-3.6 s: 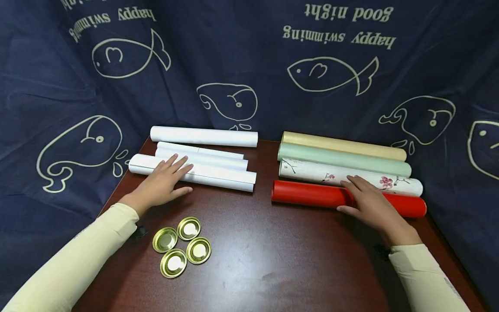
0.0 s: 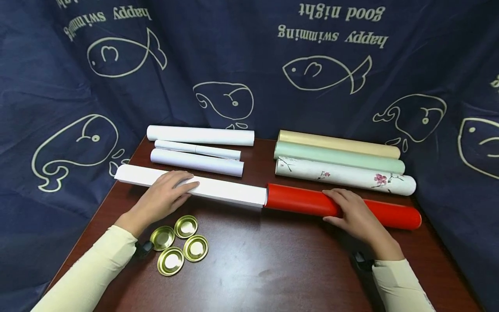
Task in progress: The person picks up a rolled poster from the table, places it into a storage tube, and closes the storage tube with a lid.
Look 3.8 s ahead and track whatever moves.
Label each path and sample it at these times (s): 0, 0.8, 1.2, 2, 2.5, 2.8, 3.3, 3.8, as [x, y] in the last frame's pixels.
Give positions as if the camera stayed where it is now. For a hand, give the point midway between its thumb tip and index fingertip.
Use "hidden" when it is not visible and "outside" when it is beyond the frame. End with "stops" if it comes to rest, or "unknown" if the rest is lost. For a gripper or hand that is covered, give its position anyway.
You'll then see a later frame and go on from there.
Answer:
rolled white poster: [191, 185] [194, 186] [195, 187] [207, 193] [214, 196] [217, 197] [220, 195] [231, 194]
red storage tube: [344, 206] [339, 208] [336, 210] [333, 211] [332, 211] [331, 211] [327, 211] [334, 210]
left hand: [197, 192] [208, 192] [214, 195] [226, 201] [234, 204] [239, 204] [242, 205] [223, 202]
right hand: [328, 207] [325, 208] [322, 210] [318, 211] stops

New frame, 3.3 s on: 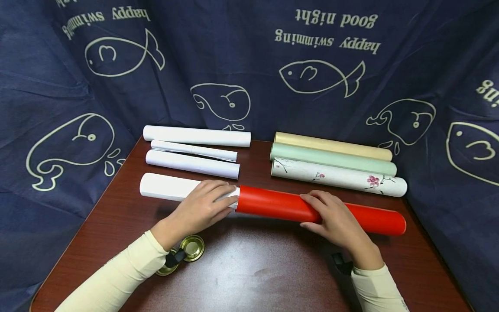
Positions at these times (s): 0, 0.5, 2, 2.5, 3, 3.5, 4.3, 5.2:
rolled white poster: [217, 195] [228, 194] [231, 195] [229, 194] [226, 194] [224, 194] [224, 197] [223, 200]
left hand: [239, 205] [220, 202] [218, 195] [230, 198] [215, 196] [206, 195] [226, 199] [215, 201]

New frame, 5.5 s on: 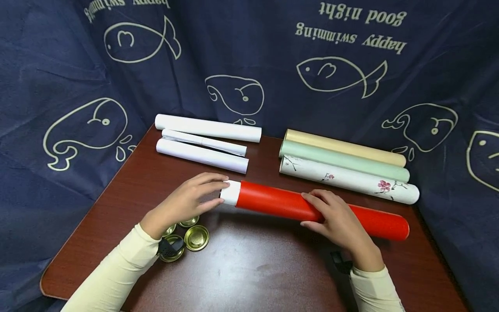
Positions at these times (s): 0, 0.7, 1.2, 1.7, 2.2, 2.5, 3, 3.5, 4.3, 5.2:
gold metal lid: [196, 237] [196, 237] [196, 237] [196, 237] [196, 237] [199, 239] [201, 238] [228, 191] [241, 197] [249, 201]
left hand: [230, 195] [242, 191] [242, 193] [241, 195] [212, 229] [211, 243] [212, 241] [236, 191] [246, 195] [251, 200]

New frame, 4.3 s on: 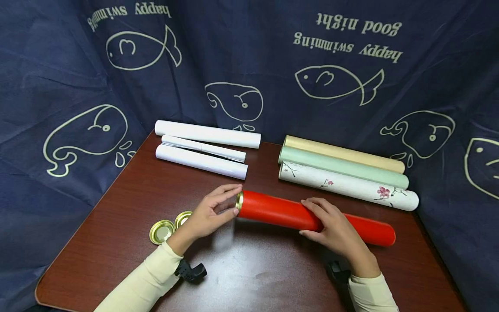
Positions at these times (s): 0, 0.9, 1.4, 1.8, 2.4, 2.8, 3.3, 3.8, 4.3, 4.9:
red storage tube: [317, 218] [324, 216] [354, 215] stops
gold metal lid: [239, 203] [248, 207] [276, 199] [280, 195] stops
left hand: [245, 201] [250, 206] [223, 189] [198, 182] [182, 174] [181, 158] [195, 154] [215, 159] [216, 162] [214, 166]
right hand: [306, 219] [311, 216] [333, 212] [337, 207] [348, 187] [342, 177] [331, 177] [325, 178] [324, 179] [321, 182]

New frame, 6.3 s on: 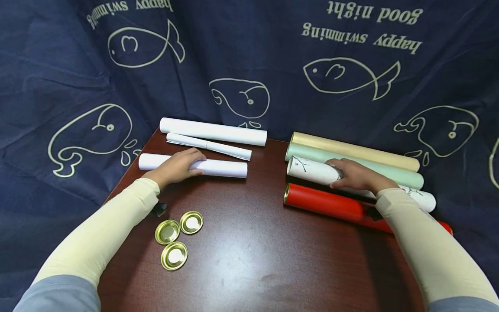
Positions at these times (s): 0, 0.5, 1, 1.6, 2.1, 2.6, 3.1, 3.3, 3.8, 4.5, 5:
rolled pale lavender poster: [193, 166] [194, 166] [194, 169] [201, 172] [203, 177] [208, 183] [216, 188] [224, 191] [234, 197] [244, 200] [246, 200]
white floral storage tube: [361, 184] [373, 179] [382, 204] [365, 212] [352, 211] [346, 211] [344, 211] stops
left hand: [209, 167] [209, 167] [210, 169] [216, 173] [217, 180] [221, 187] [228, 192] [234, 195] [247, 201] [241, 201] [217, 194]
right hand: [331, 176] [339, 172] [343, 191] [333, 202] [327, 204] [320, 208] [317, 209] stops

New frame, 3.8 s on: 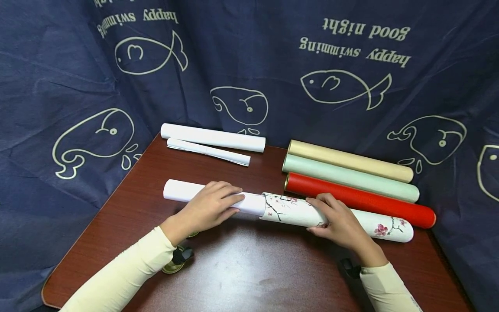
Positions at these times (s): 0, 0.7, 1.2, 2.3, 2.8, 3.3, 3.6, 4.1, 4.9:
rolled pale lavender poster: [233, 200] [243, 202] [245, 203] [251, 208] [251, 207] [251, 209] [254, 206] [258, 206] hidden
left hand: [246, 204] [240, 204] [216, 196] [241, 205] [218, 203] [236, 207] [251, 205] [264, 210] [232, 210]

